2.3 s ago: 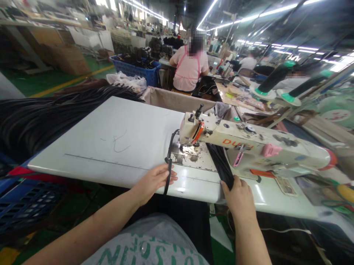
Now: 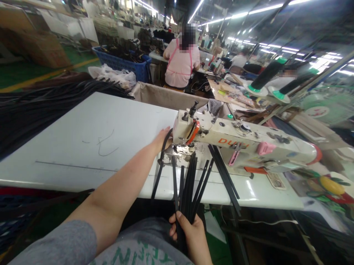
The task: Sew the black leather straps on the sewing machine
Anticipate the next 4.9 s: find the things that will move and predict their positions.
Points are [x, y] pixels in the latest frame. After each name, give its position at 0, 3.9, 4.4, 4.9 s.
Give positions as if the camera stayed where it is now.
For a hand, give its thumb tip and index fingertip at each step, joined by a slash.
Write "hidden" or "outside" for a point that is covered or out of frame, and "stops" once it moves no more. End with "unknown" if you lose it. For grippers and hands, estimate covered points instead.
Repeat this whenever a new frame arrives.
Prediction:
black leather strip: hidden [184, 184] [182, 184] [176, 180]
right hand: [178, 209]/[174, 216] [180, 203]/[179, 210] [184, 209]/[184, 214] [178, 206]/[178, 207]

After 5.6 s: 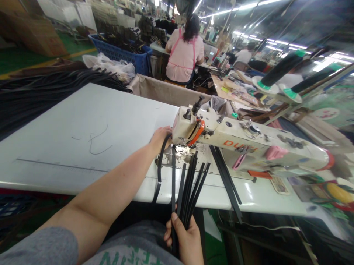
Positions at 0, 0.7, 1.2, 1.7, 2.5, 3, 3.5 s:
bundle of black leather strips: [188, 198] [188, 197] [188, 198] [189, 201] [190, 198] [189, 195] [187, 189]
black leather strip: [174, 182] [173, 179] [172, 171] [173, 163] hidden hidden hidden
black leather strip: hidden hidden hidden [178, 194] [178, 195] [174, 190] [172, 183]
right hand: [174, 210]/[175, 210] [174, 209]/[175, 209] [178, 209]/[174, 209] [177, 215]/[174, 214] [177, 214]/[175, 213] [175, 205]/[179, 205] [173, 195]/[176, 197]

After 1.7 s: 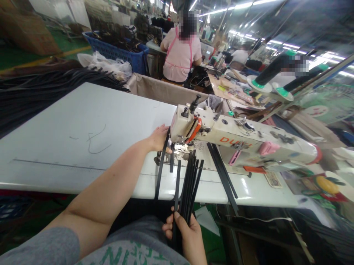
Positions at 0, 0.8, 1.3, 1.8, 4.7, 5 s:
bundle of black leather strips: [188, 196] [189, 193] [188, 190] [185, 185] [189, 192] [189, 193]
black leather strip: [177, 190] [177, 191] [173, 186] [171, 179] hidden hidden
right hand: [176, 209]/[173, 210] [177, 209]/[175, 209] [174, 200]/[178, 200] [172, 190]/[175, 193] [181, 201]/[179, 206] [180, 204]/[180, 212]

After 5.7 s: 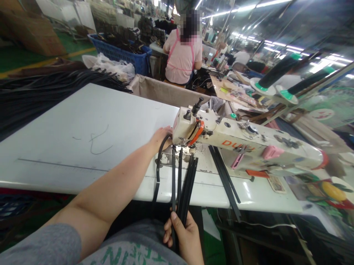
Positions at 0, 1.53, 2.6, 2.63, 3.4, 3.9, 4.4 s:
long black leather strap: [158, 166] [161, 167] [160, 167] [160, 167] [143, 159] [132, 155] [139, 151]
black leather strip: [174, 183] [172, 173] hidden hidden hidden hidden hidden
left hand: [173, 140]/[175, 140] [170, 153]/[175, 133] [171, 153]/[175, 133] [171, 153]/[175, 133] [165, 123]/[170, 135] [143, 111]/[159, 120] [159, 122]/[160, 124]
right hand: [174, 211]/[172, 212] [174, 207]/[171, 207] [183, 206]/[174, 206] [184, 207]/[175, 206] [179, 213]/[177, 215] [175, 220]/[172, 220] [171, 216]/[169, 208]

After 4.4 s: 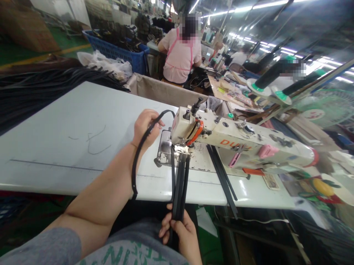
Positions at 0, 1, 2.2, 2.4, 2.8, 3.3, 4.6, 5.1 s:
long black leather strap: [138, 150] [157, 166] [161, 164] stops
bundle of black leather strips: [180, 196] [179, 195] [181, 195] [181, 196] [183, 197] [183, 197] [185, 191] [186, 191]
black leather strip: [173, 180] [172, 178] [173, 175] [170, 171] [171, 163] hidden hidden hidden
black leather strip: hidden hidden hidden hidden [177, 187] [177, 187] [172, 178] [172, 177]
left hand: [158, 121]/[159, 124] [172, 140]/[172, 140] unknown
right hand: [170, 215]/[168, 207] [170, 208]/[166, 206] [172, 205]/[167, 203] [174, 206]/[169, 205] [176, 208]/[170, 209] [176, 208]/[170, 207] [172, 200]/[173, 205] [173, 199]/[173, 204]

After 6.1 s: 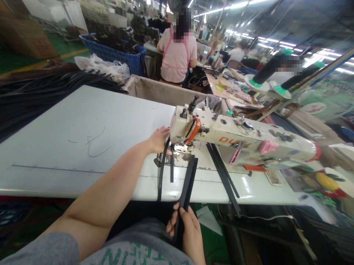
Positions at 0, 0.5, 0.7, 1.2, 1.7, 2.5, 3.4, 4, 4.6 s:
long black leather strap: [162, 166] [163, 166] [163, 166] [161, 167] [139, 155] [160, 164] [138, 155] [140, 164] [142, 176]
black leather strip: [172, 166] [172, 156] hidden hidden hidden hidden hidden hidden hidden
black leather strip: hidden hidden hidden hidden [173, 185] [172, 178] [173, 178] [172, 176] [171, 175]
left hand: [169, 154]/[173, 134] [169, 154]/[174, 134] [169, 152]/[174, 133] [172, 148]/[174, 136] [154, 112]/[161, 127] [161, 132]/[166, 129] [150, 124]/[145, 120] [134, 175]/[137, 172] [133, 195]/[140, 178]
right hand: [182, 204]/[175, 207] [181, 204]/[177, 206] [181, 203]/[177, 206] [182, 204]/[178, 205] [176, 208]/[172, 207] [175, 200]/[175, 203] [175, 201]/[176, 204] [173, 197]/[175, 201] [170, 195]/[175, 201]

